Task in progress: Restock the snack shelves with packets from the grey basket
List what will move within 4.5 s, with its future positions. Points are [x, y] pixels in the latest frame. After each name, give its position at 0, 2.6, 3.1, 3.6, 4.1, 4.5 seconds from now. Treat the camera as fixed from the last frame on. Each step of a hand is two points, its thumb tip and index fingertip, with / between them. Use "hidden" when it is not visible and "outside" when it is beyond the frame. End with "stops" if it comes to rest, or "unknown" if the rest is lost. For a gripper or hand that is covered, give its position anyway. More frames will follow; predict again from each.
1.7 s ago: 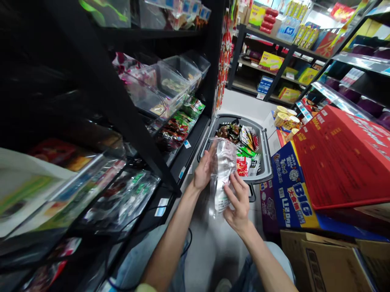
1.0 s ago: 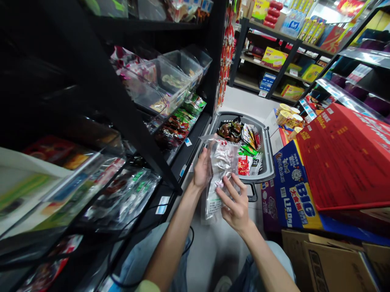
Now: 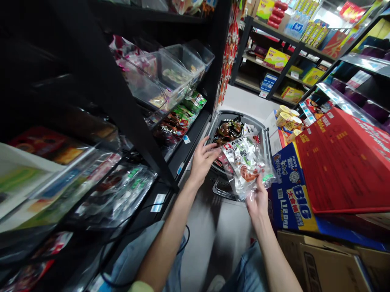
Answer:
clear plastic snack packets: [247, 166] [148, 189] [124, 187] [123, 192] stops
right hand: [260, 172]/[253, 165] [157, 184]/[160, 185] [118, 185]/[123, 184] [106, 189]/[112, 182] [187, 201]/[177, 203] [237, 171]/[234, 155]

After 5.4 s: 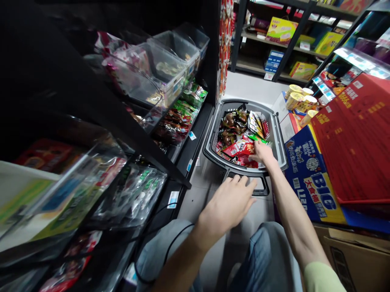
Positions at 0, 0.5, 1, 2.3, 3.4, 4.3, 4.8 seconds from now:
bunch of red-and-white snack packets: [250, 152] [262, 132] [222, 143] [220, 150] [210, 159] [223, 149] [220, 141]
left hand: [255, 199]/[255, 184] [239, 156]/[234, 143] [227, 146]/[221, 142] [202, 135]/[207, 139] [210, 147]/[212, 149] [223, 148]/[218, 138] [223, 151]/[222, 142]
right hand: [249, 157]/[253, 146] [250, 143]/[254, 135] [225, 152]/[230, 148] [225, 160]/[228, 157] unknown

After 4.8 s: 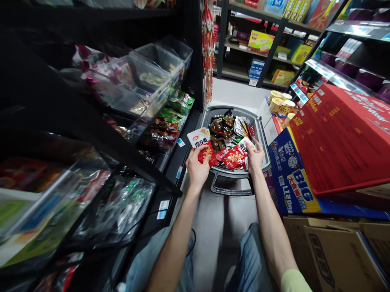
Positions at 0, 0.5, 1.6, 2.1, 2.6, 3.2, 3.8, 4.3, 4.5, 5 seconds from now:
bunch of red-and-white snack packets: [203, 147] [200, 147] [208, 156] [208, 157] [208, 157] [206, 155] [206, 156] [209, 158] stops
red-and-white snack packet: hidden [226, 153] [226, 154] [233, 150] [233, 145] [213, 152] [206, 154] hidden hidden hidden
left hand: [210, 156]/[208, 147] [204, 157]/[203, 144] [213, 153]/[207, 148] [212, 154]/[199, 141] [211, 155]/[211, 149] [201, 147]/[213, 148] [210, 151]/[206, 147] [214, 155]/[200, 143] [215, 156]/[202, 144] [215, 157]/[203, 145]
right hand: [247, 142]/[254, 138] [255, 141]/[255, 144] [223, 159]/[223, 160] [235, 145]/[234, 141] [231, 144]/[234, 144] [223, 160]/[229, 159] [219, 162]/[218, 163] [231, 165]/[234, 162] [232, 164]/[233, 163] [235, 167]/[233, 165]

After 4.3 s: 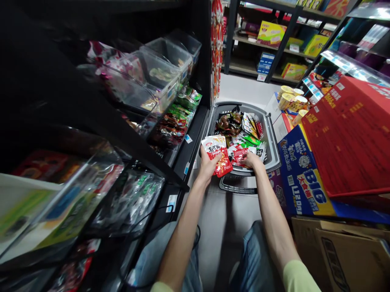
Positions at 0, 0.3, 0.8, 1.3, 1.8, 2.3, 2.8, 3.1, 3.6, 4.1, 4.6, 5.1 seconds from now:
red-and-white snack packet: [239, 155] [237, 153] [236, 153] [244, 138] [220, 149] [230, 136] [250, 128] [225, 150] [220, 150] hidden hidden hidden
red-and-white snack packet: hidden hidden hidden hidden hidden hidden hidden hidden hidden [235, 152] [237, 153] [242, 147]
left hand: [223, 153]/[208, 140] [223, 154]/[210, 141] [223, 154]/[211, 142] [221, 153]/[210, 140] [209, 142]/[216, 145] [216, 146]/[214, 143] [220, 150]/[201, 136] [218, 153]/[200, 135] [225, 150]/[206, 137] [219, 150]/[209, 142] [222, 151]/[214, 142] [222, 152]/[206, 140]
right hand: [238, 163]/[241, 160] [240, 162]/[240, 161] [243, 165]/[240, 163] [253, 140]/[260, 140] [227, 164]/[224, 161] [238, 145]/[240, 143] [249, 142]/[253, 138] [228, 162]/[230, 143] [223, 151]/[223, 146] [240, 147]/[240, 142] [244, 168]/[240, 160] [253, 149]/[252, 145]

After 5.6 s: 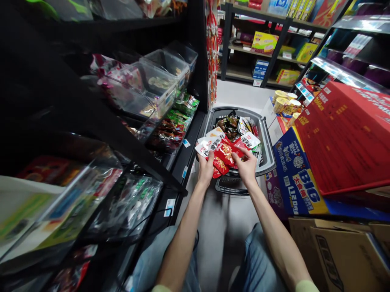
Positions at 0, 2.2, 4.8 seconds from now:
left hand: [213, 149]/[202, 142] [218, 156]/[214, 149] unknown
right hand: [233, 152]/[235, 147] [219, 161]/[220, 147] unknown

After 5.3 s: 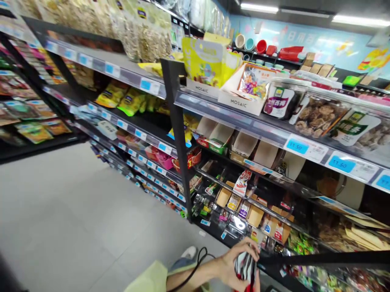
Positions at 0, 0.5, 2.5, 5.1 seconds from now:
bunch of red-and-white snack packets: [245, 269] [192, 220] [140, 196] hidden
left hand: outside/[256, 264] [194, 224]/[190, 205] [132, 200]/[159, 194] unknown

